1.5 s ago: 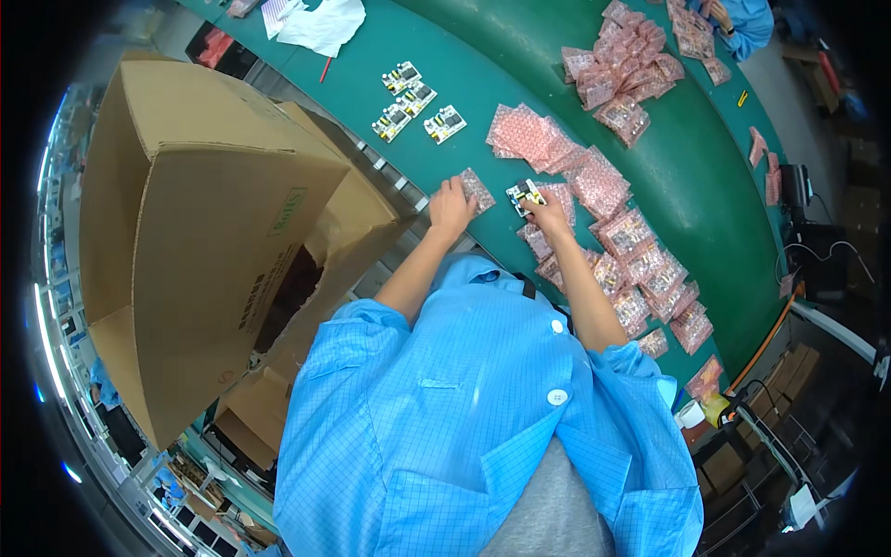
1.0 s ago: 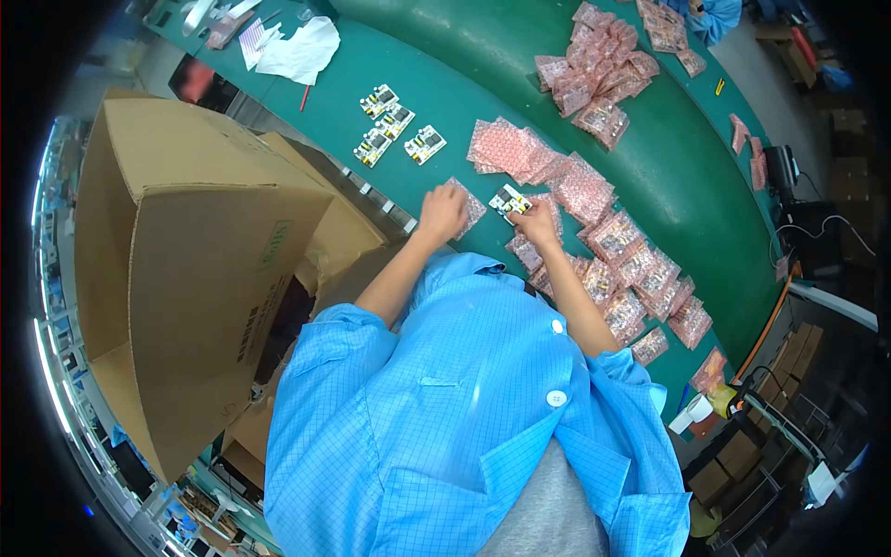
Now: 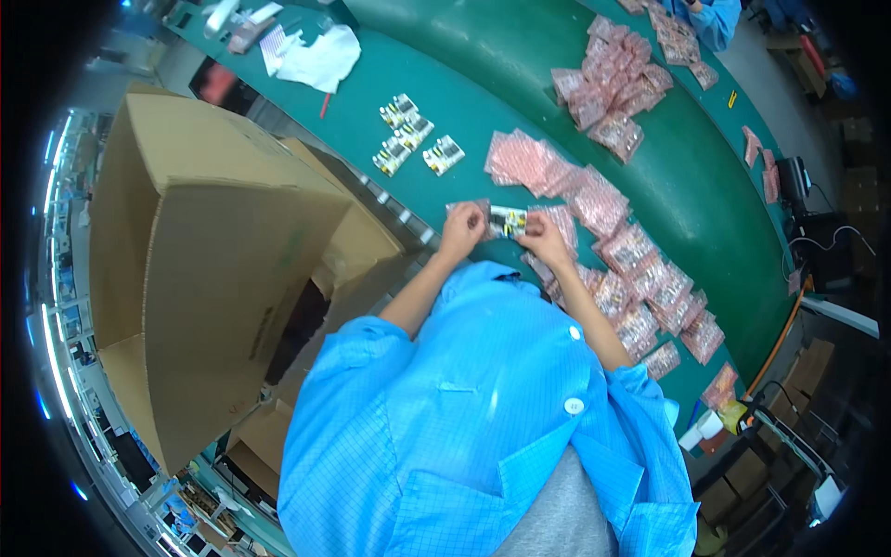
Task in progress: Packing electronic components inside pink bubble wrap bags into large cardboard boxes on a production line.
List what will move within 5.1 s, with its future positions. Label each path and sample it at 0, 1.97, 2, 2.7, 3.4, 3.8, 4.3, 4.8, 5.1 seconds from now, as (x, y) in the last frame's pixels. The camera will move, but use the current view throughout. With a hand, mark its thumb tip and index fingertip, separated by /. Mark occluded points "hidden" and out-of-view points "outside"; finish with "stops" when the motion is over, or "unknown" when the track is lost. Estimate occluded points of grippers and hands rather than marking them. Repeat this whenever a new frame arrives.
small white circuit board: (507, 221) (500, 210) (505, 211) (519, 205) hidden hidden hidden hidden hidden
pink bubble wrap bag: (471, 219) (500, 212) (505, 212) (519, 207) (515, 223) stops
small white circuit board: (443, 155) (443, 155) (443, 155) (436, 162) (516, 216) (495, 213) (513, 198) (515, 199) (500, 199)
pink bubble wrap bag: (555, 226) (543, 222) (543, 224) (481, 191) (460, 196) (456, 198) (458, 204) stops
left hand: (483, 220)/(481, 218) (484, 207)/(483, 209) (489, 211)/(486, 214) (442, 178)/(410, 153) (469, 232)/(467, 199) (471, 207)/(455, 196) (457, 212)/(457, 204) (467, 204)/(464, 201) (472, 207)/(470, 204)
right hand: (516, 237)/(523, 217) (552, 219)/(567, 206) (556, 221)/(569, 211) (494, 240)/(487, 212) (513, 212)/(528, 201) (492, 210)/(514, 191) (507, 212)/(520, 188) (517, 211)/(524, 186) (505, 214)/(504, 183)

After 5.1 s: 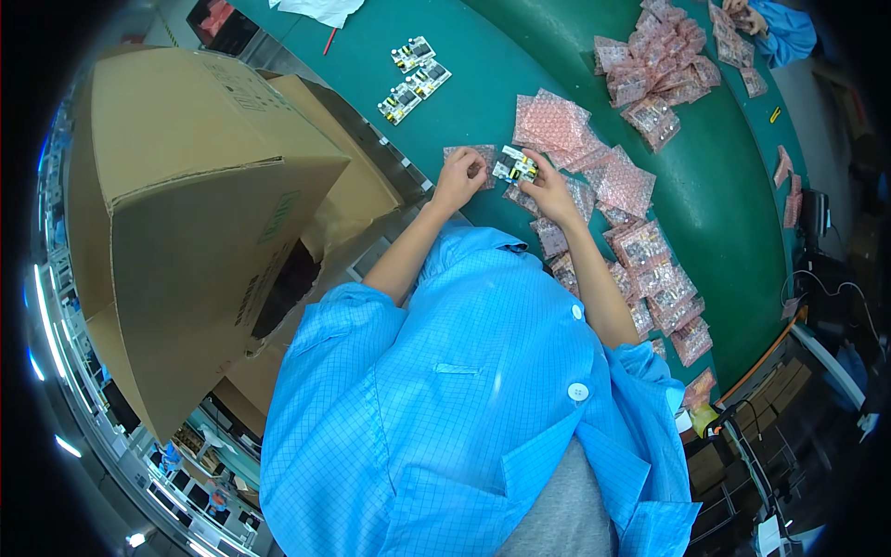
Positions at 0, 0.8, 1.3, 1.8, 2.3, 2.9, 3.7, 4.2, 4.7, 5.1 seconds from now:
small white circuit board: (515, 167) (514, 177) (525, 176) (500, 184) (480, 167) (497, 148) (501, 161) hidden hidden hidden
pink bubble wrap bag: (469, 166) (490, 172) (511, 175) (496, 185) (479, 169) (495, 147) (499, 164) stops
small white circuit board: (398, 103) (398, 103) (398, 103) (398, 103) (398, 103) (398, 103) (398, 103) (432, 138) (453, 110) (462, 93)
pink bubble wrap bag: hidden hidden hidden hidden hidden (547, 117) (547, 117) (533, 110) (489, 99) (492, 96)
left hand: (483, 170)/(481, 166) (493, 179)/(494, 173) (512, 190)/(512, 183) (484, 169)/(482, 166) (466, 159)/(458, 154) (471, 165)/(463, 157) (411, 123)/(379, 97) (442, 152)/(415, 133) (468, 133)/(430, 102) (479, 114)/(441, 92)
right hand: (519, 185)/(523, 151) (517, 195)/(533, 163) (524, 194)/(547, 175) (519, 194)/(524, 169) (499, 164)/(508, 161) (494, 161)/(499, 159) (573, 128)/(594, 104) (554, 109)/(558, 97) (508, 98)/(510, 101) (499, 109)/(517, 85)

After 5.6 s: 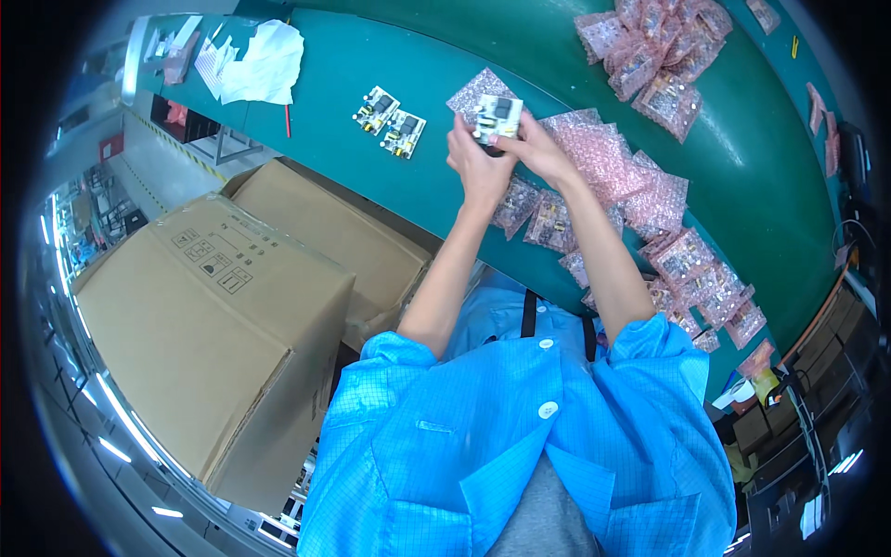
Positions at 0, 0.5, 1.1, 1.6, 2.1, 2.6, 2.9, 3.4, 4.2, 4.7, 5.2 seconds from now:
small white circuit board: (497, 118) (553, 113) (536, 111) (527, 131) (535, 135) (546, 149) (549, 150) (548, 170) (526, 187) (517, 189) (525, 193)
pink bubble wrap bag: (477, 97) (477, 118) (480, 123) (487, 132) (497, 141) (501, 146) (520, 159) (523, 171) (508, 188) (494, 187) (504, 194)
left hand: (511, 146)/(454, 117) (491, 140)/(495, 123) (494, 132)/(491, 127) (495, 139)/(492, 134) (499, 149)/(494, 146) (508, 157)/(503, 154) (519, 169)/(517, 164) (528, 190)/(527, 184) (515, 204)/(514, 198) stops
right hand: (490, 137)/(497, 121) (542, 136)/(558, 104) (543, 134)/(545, 107) (546, 141)/(543, 115) (553, 150)/(554, 120) (565, 166)/(566, 131) (567, 164)/(569, 135) (563, 180)/(572, 154) (541, 209)/(553, 176) (533, 202)/(548, 174) (538, 203)/(546, 189)

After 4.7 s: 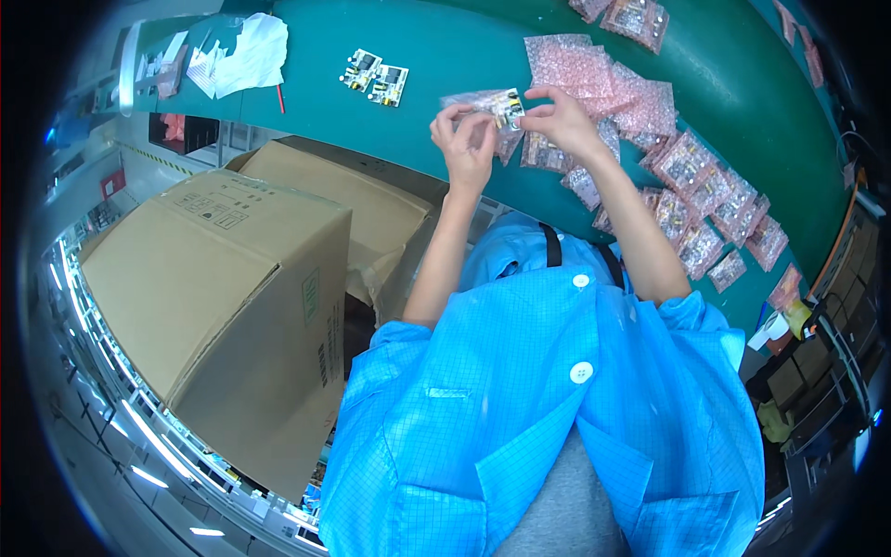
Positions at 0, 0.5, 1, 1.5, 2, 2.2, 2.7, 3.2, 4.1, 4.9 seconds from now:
small white circuit board: (501, 110) (509, 115) (511, 107) (506, 109) (498, 123) (500, 127) (495, 143) (493, 131) (504, 129) (509, 141)
pink bubble wrap bag: (477, 111) (489, 116) (491, 110) (492, 112) (491, 127) (492, 132) (482, 151) (485, 135) (501, 132) (508, 141)
left hand: (492, 129)/(489, 123) (496, 126)/(493, 122) (500, 120)/(497, 115) (506, 125)/(503, 119) (491, 120)/(471, 107) (459, 119)/(482, 111) (479, 133)/(502, 121) (446, 123)/(487, 108) (495, 135)/(488, 133) (414, 103)/(383, 88)
right hand: (519, 120)/(530, 97) (525, 123)/(532, 112) (528, 117)/(535, 109) (527, 117)/(531, 112) (526, 131)/(520, 117) (528, 133)/(521, 119) (529, 145)/(517, 128) (527, 140)/(520, 124) (539, 127)/(535, 105) (562, 66)/(571, 53)

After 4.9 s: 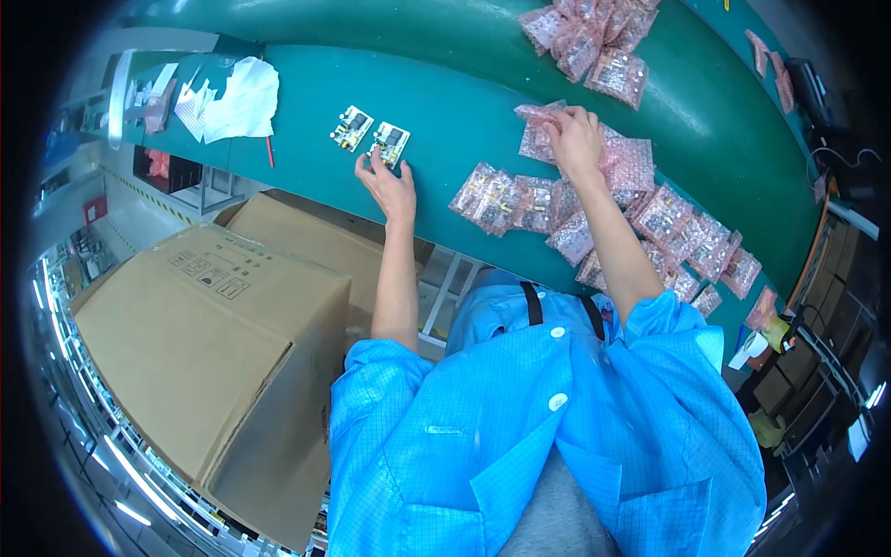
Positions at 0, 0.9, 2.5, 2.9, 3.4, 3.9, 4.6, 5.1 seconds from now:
small white circuit board: (390, 143) (499, 132) (506, 125) (485, 126) (487, 137) (483, 130) (475, 138) (496, 175)
pink bubble wrap bag: (546, 123) (447, 150) (439, 152) (439, 151) (445, 147) (450, 137) (459, 141) (489, 178)
pink bubble wrap bag: (543, 117) (415, 161) (376, 171) stops
left hand: (405, 164)/(375, 148) (388, 167)/(407, 161) (459, 152)/(458, 145) (456, 148)/(453, 145) (458, 146)/(454, 143) (465, 143)/(461, 137) (471, 144)/(468, 140) (471, 173)/(440, 149)
right hand: (548, 128)/(557, 114) (494, 147)/(509, 102) (515, 140)/(520, 106) (503, 136)/(502, 107) (502, 135)/(502, 120) (496, 131)/(503, 119) (487, 140)/(498, 128) (505, 178)/(508, 160)

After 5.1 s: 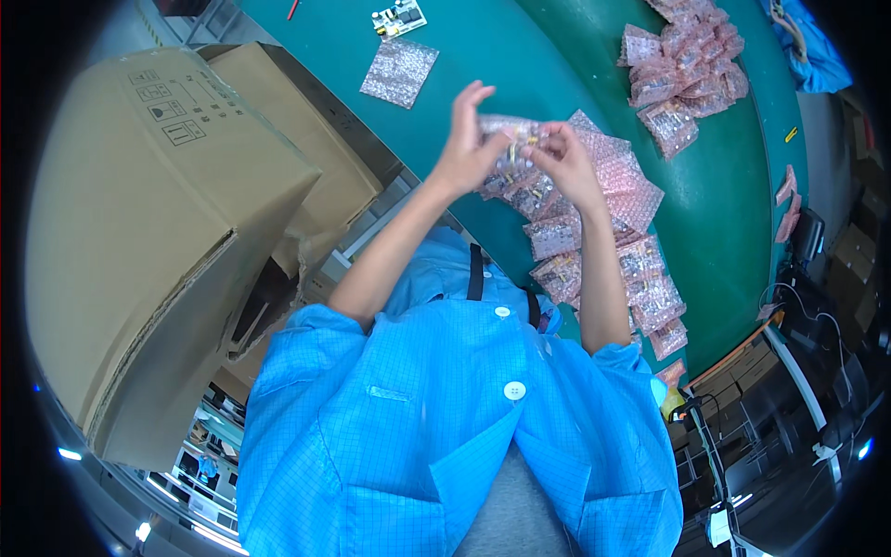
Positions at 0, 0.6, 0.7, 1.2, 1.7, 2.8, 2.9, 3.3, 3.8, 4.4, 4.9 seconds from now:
small white circuit board: (515, 141) (508, 176) (508, 176) hidden hidden hidden hidden hidden hidden hidden hidden
pink bubble wrap bag: (510, 141) (508, 175) (508, 175) (508, 175) (508, 175) (508, 175) (508, 175) (508, 175) (508, 175) hidden hidden
small white circuit board: (398, 18) (398, 18) (398, 18) (401, 22) (512, 85) (510, 93) (503, 91) (522, 96) (514, 107) (488, 136) (477, 146)
pink bubble wrap bag: (400, 71) (447, 96) (451, 107) (450, 103) (437, 104) (456, 97) (456, 91) (478, 87) (474, 102) (456, 157) (477, 146)
left hand: (502, 127)/(482, 88) (455, 124)/(459, 104) (457, 128)/(462, 105) (451, 141)/(462, 104) (453, 108)/(460, 91) (475, 101)/(471, 96) (474, 97)/(470, 92) (497, 105)/(490, 97) (503, 119)/(498, 111) (478, 159)/(477, 134) (473, 145)/(462, 119)
right hand: (527, 149)/(536, 134) (567, 138)/(589, 117) (569, 139)/(590, 121) (409, 36)/outside (500, 85)/(527, 50) (525, 109)/(530, 93) (519, 105)/(524, 91) (535, 111)/(537, 98) (526, 127)/(529, 114) (505, 153)/(503, 141) (531, 160)/(525, 157)

